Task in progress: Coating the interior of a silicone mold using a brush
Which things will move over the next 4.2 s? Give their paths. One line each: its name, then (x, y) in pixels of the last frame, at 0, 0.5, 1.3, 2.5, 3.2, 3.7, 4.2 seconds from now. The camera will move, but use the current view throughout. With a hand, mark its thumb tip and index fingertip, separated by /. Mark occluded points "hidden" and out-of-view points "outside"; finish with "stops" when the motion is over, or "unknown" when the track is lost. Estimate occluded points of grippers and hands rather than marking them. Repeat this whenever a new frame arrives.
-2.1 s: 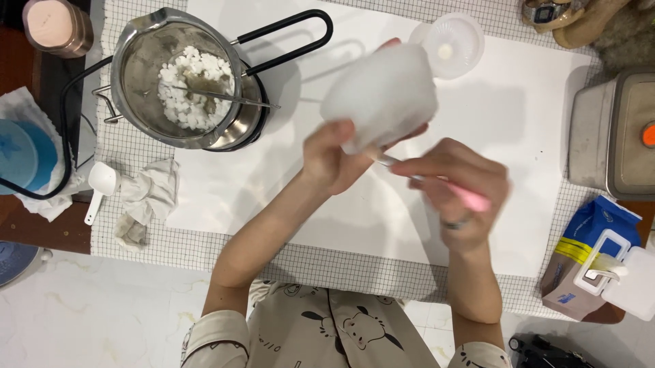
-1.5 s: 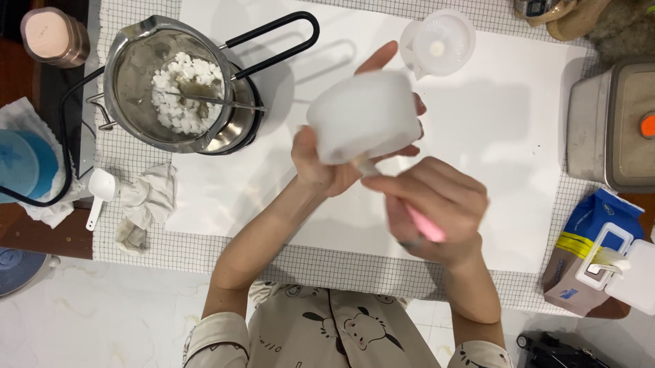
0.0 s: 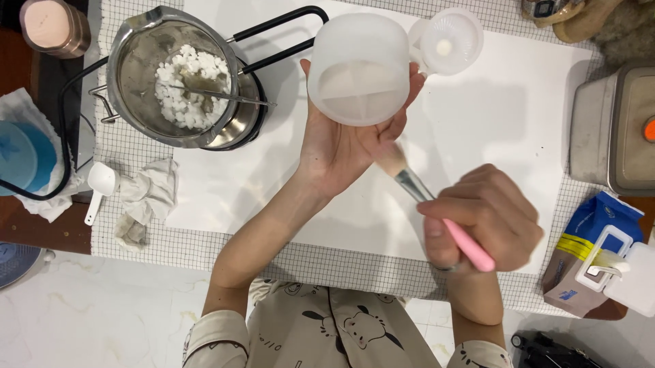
large translucent round silicone mold: (359, 70) (377, 81) (380, 117) (390, 108) (375, 113) (378, 102) (358, 97)
pink-handled brush: (432, 206) (404, 163) (406, 198) (403, 194) (409, 205) (396, 172) (372, 170)
left hand: (303, 60)/(402, 62) (316, 64)/(407, 68) (343, 116)/(378, 55) (342, 99)/(382, 53) (317, 112)/(376, 47) (309, 91)/(380, 45) (295, 75)/(379, 46)
right hand: (434, 211)/(424, 206) (399, 163)/(392, 159) (399, 200)/(391, 184) (400, 184)/(393, 183) (415, 200)/(388, 190) (389, 175)/(381, 159) (376, 164)/(362, 166)

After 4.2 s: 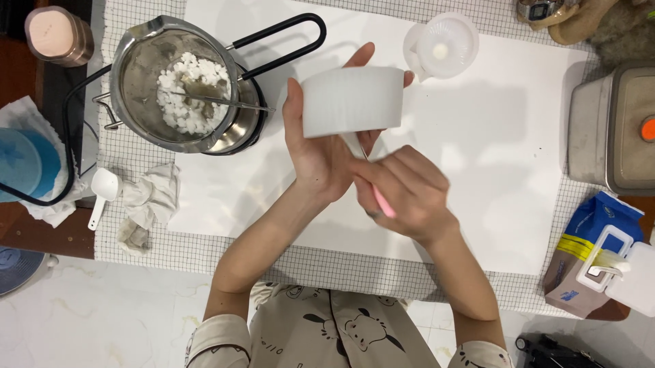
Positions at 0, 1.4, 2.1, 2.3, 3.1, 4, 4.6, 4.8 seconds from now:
large translucent round silicone mold: (353, 101) (349, 102) (348, 101) (346, 117) (371, 127) (360, 99) (357, 100) (368, 111)
pink-handled brush: (368, 172) (396, 172) (398, 184) (388, 189) (419, 199) (402, 186) (408, 189) (387, 168)
left hand: (291, 81)/(373, 51) (302, 88)/(375, 60) (298, 95)/(374, 62) (290, 103)/(380, 65) (299, 95)/(388, 66) (306, 81)/(379, 65) (294, 81)/(389, 75) (313, 96)/(383, 68)
right hand: (372, 166)/(359, 168) (401, 167)/(384, 166) (398, 175)/(382, 173) (393, 189)/(370, 182) (408, 203)/(393, 185) (404, 178)/(388, 179) (418, 192)/(393, 183) (382, 168)/(375, 162)

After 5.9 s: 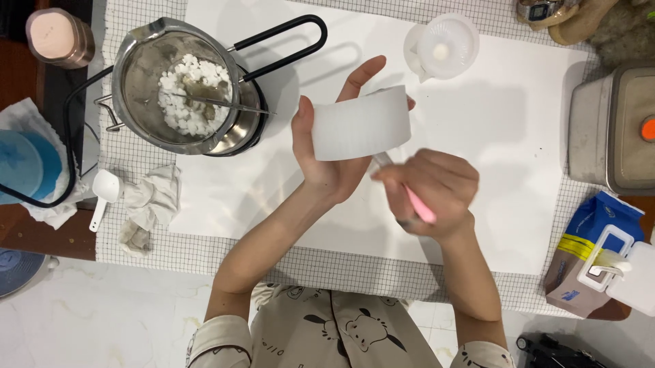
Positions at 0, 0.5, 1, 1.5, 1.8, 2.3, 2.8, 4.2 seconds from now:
large translucent round silicone mold: (361, 126) (362, 136) (375, 83) (365, 109) (365, 101) (368, 106) (364, 97) (374, 103)
pink-handled brush: (397, 180) (420, 192) (412, 151) (418, 190) (401, 189) (425, 171) (422, 173) (409, 170)
left hand: (305, 100)/(383, 63) (304, 113)/(385, 63) (308, 84)/(373, 63) (310, 88)/(365, 54) (312, 78)/(369, 59) (309, 81)/(374, 63) (301, 83)/(372, 64) (336, 109)/(380, 68)
right hand: (399, 174)/(383, 178) (427, 198)/(397, 183) (407, 162)/(397, 159) (422, 188)/(398, 188) (412, 185)/(389, 185) (424, 172)/(407, 165) (424, 182)/(408, 172) (397, 178)/(386, 170)

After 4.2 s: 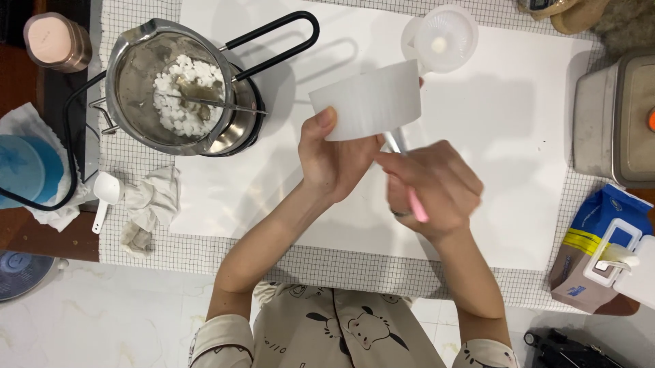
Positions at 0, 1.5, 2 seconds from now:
large translucent round silicone mold: (368, 100) (356, 88) (367, 96)
pink-handled brush: (404, 169) (392, 177) (408, 181)
left hand: (329, 107)/(374, 65) (300, 92)/(366, 49) (333, 99)/(365, 54)
right hand: (392, 177)/(381, 169) (405, 191)/(378, 173) (418, 175)/(390, 173)

